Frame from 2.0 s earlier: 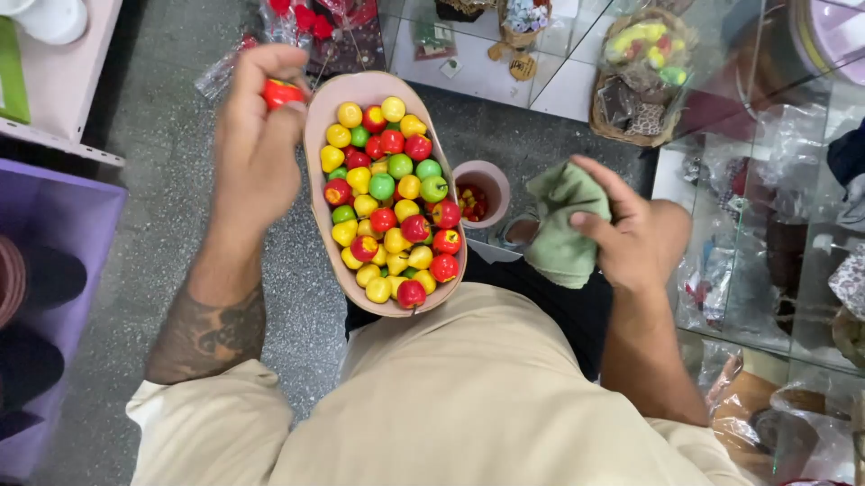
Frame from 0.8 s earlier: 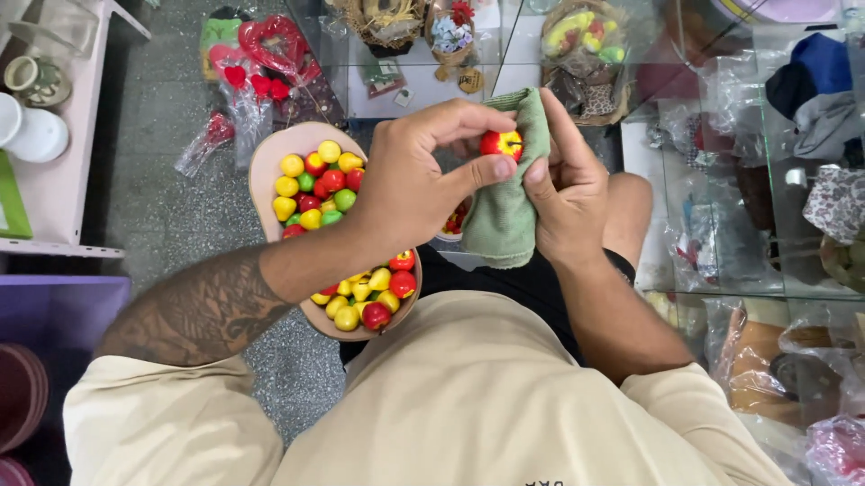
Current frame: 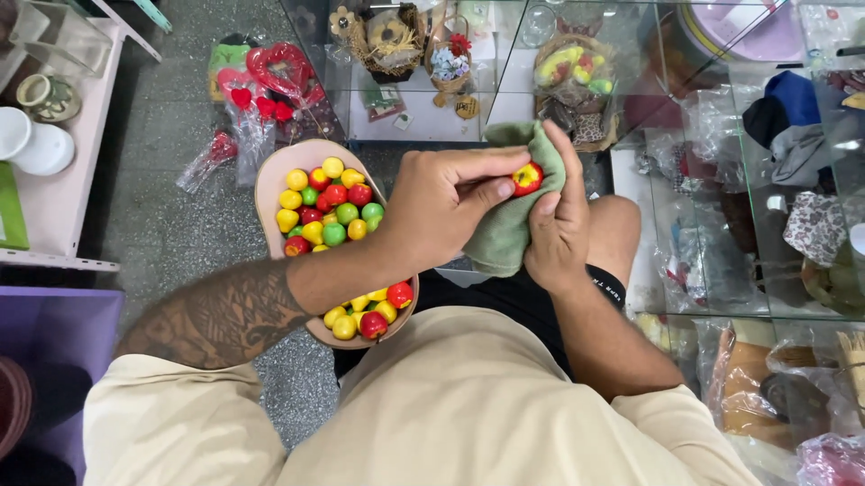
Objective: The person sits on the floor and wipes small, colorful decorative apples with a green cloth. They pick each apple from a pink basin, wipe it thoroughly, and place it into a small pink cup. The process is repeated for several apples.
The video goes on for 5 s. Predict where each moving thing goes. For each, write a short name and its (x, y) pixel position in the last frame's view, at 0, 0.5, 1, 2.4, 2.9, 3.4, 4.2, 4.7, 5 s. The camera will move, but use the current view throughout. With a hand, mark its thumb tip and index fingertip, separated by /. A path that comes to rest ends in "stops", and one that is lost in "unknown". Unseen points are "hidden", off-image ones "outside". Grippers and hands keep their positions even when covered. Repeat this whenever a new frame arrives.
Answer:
green cloth: (508, 209) (516, 223) (528, 230) (497, 229) (495, 201) (479, 197) (495, 228) (490, 228) (466, 247)
small red decorative apple: (526, 177) (528, 184) (531, 197) (493, 194) (480, 189) (457, 214) hidden hidden hidden
small red decorative apple: (394, 251) (394, 251) (394, 251) (394, 251) (394, 251) (394, 250) (394, 248) (401, 220) (435, 238)
left hand: (514, 179)/(533, 154) (528, 207)/(529, 153) (529, 198)/(531, 165) (510, 198)/(508, 188) (472, 178)/(477, 147) (450, 185)/(455, 163) (384, 262)/(389, 245) (397, 236)/(395, 207) (446, 252)/(448, 219)
right hand: (557, 191)/(558, 123) (570, 199)/(559, 137) (542, 216)/(542, 162) (523, 209)/(510, 163) (472, 200)/(485, 168) (459, 207)/(477, 182) (478, 209)/(487, 183) (490, 225)/(498, 166) (456, 259)/(481, 220)

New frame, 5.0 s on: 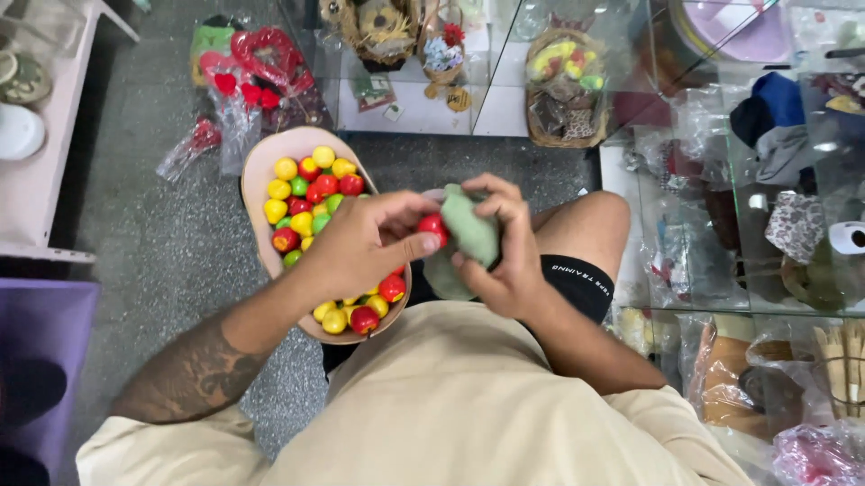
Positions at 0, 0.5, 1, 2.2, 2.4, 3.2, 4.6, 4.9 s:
green cloth: (464, 240) (463, 272) (471, 262) (492, 270) (493, 267) (508, 266) (493, 286) (490, 298)
small red decorative apple: (432, 231) (445, 248) (461, 240) (477, 257) (470, 256) (475, 243) (482, 261) (477, 277)
left hand: (444, 245)/(445, 212) (468, 268)/(457, 238) (468, 258)/(469, 203) (464, 259)/(478, 234) (470, 259)/(485, 229) (461, 245)/(483, 220) (477, 271)/(491, 261) (493, 294)/(489, 259)
right hand: (453, 253)/(479, 213) (472, 287)/(479, 230) (488, 279)/(502, 200) (477, 293)/(505, 216) (471, 290)/(501, 218) (563, 253)/(514, 184) (508, 268)/(508, 224) (517, 304)/(503, 239)

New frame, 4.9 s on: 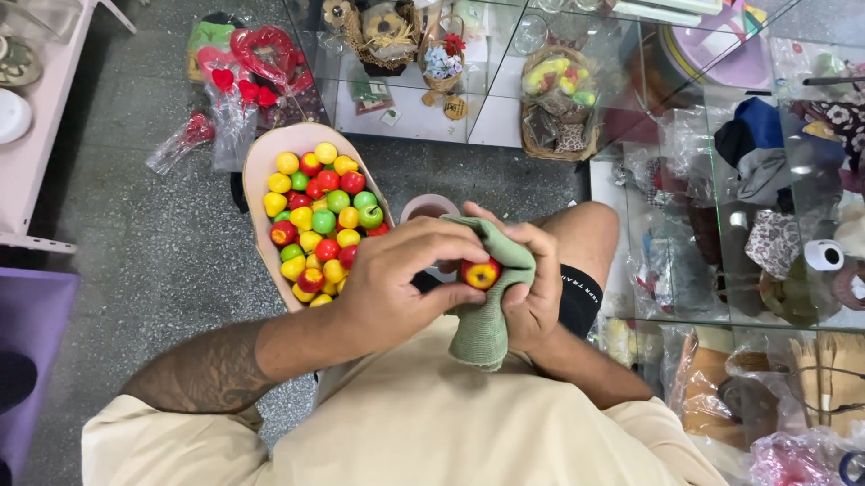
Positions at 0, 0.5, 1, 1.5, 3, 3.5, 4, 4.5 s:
green cloth: (489, 294) (503, 292) (501, 305) (500, 275) (487, 274) (486, 270) (500, 268) (496, 268)
small red decorative apple: (480, 271) (492, 275) (488, 297) (493, 257) (482, 243) (482, 242) (479, 246) (481, 249)
left hand: (493, 289)/(491, 254) (489, 281)/(499, 264) (489, 325)/(485, 283) (480, 268)/(488, 233) (479, 260)/(480, 224) (468, 246)/(481, 216) (475, 255)/(481, 213) (470, 244)/(481, 223)
right hand: (515, 300)/(503, 238) (521, 292)/(523, 249) (518, 339)/(518, 263) (517, 299)/(546, 208) (487, 271)/(510, 212) (512, 271)/(517, 201) (507, 258)/(518, 207) (506, 262)/(510, 203)

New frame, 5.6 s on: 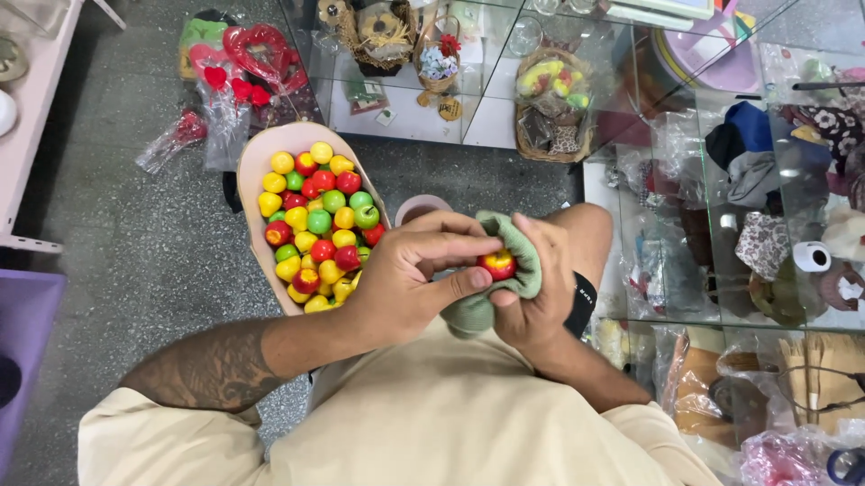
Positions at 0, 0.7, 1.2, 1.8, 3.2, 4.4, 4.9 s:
green cloth: (500, 275) (501, 256) (502, 254) (506, 252) (526, 243) (513, 249) (492, 255)
small red decorative apple: (497, 263) (484, 231) (481, 235) (482, 239) (480, 250) (486, 238) (475, 227)
left hand: (491, 275)/(496, 236) (475, 237)/(483, 203) (471, 237)/(481, 207) (475, 241)/(486, 213) (474, 247)/(485, 218) (483, 258)/(477, 193) (486, 250)/(483, 198)
right hand: (495, 306)/(520, 217) (475, 282)/(474, 283) (488, 291)/(482, 275) (492, 307)/(483, 291) (505, 277)/(504, 271) (546, 274)/(530, 201) (495, 264)/(514, 210)

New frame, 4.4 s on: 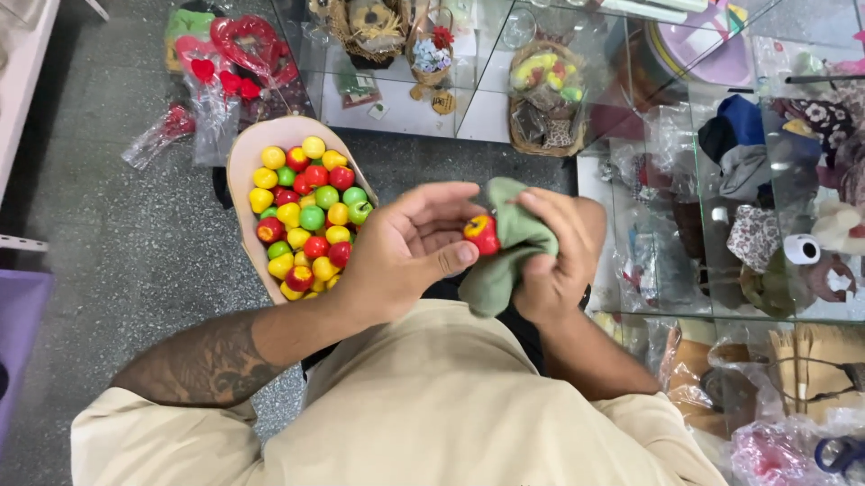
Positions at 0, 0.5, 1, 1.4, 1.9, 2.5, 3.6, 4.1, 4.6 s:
green cloth: (508, 246) (487, 252) (477, 268) (535, 234) (518, 235) (524, 206) (507, 254) (495, 277) (489, 276)
small red decorative apple: (481, 235) (470, 223) (466, 217) (477, 232) (481, 237) (478, 230) (481, 233) (486, 263) (490, 264)
left hand: (478, 255)/(471, 189) (481, 247)/(478, 194) (477, 239)/(473, 193) (484, 250)/(481, 208) (485, 255)/(484, 212) (483, 245)/(479, 203) (477, 249)/(475, 206) (482, 276)/(489, 236) (481, 277)/(488, 237)
right hand: (542, 271)/(525, 197) (490, 261)/(509, 206) (456, 300)/(496, 209) (622, 202)/(531, 152) (558, 187)/(502, 195) (517, 242)/(550, 159) (513, 253)/(505, 205) (510, 275)/(502, 230) (505, 293)/(497, 222)

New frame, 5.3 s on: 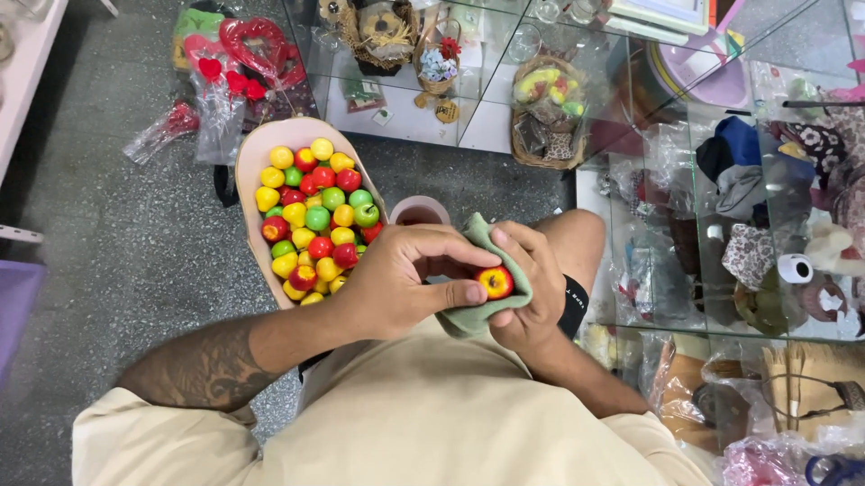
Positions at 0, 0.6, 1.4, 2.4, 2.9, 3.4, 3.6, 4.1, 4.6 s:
green cloth: (487, 286) (489, 265) (489, 264) (486, 276) (501, 271) (499, 264) (499, 269) (498, 266) (488, 274)
small red decorative apple: (495, 281) (484, 261) (494, 272) (491, 273) (480, 264) (475, 251) (476, 260) (470, 251) (474, 259)
left hand: (490, 292)/(497, 254) (485, 271)/(489, 234) (494, 279)/(493, 247) (494, 279)/(493, 250) (479, 269)/(477, 246) (478, 258)/(470, 232) (488, 266)/(482, 239) (483, 264)/(476, 233) (488, 266)/(474, 243)
right hand: (496, 323)/(499, 231) (472, 328)/(527, 205) (493, 317)/(513, 217) (467, 319)/(498, 225) (489, 284)/(495, 238) (479, 276)/(495, 225) (483, 294)/(492, 234) (468, 276)/(492, 232) (464, 286)/(485, 231)

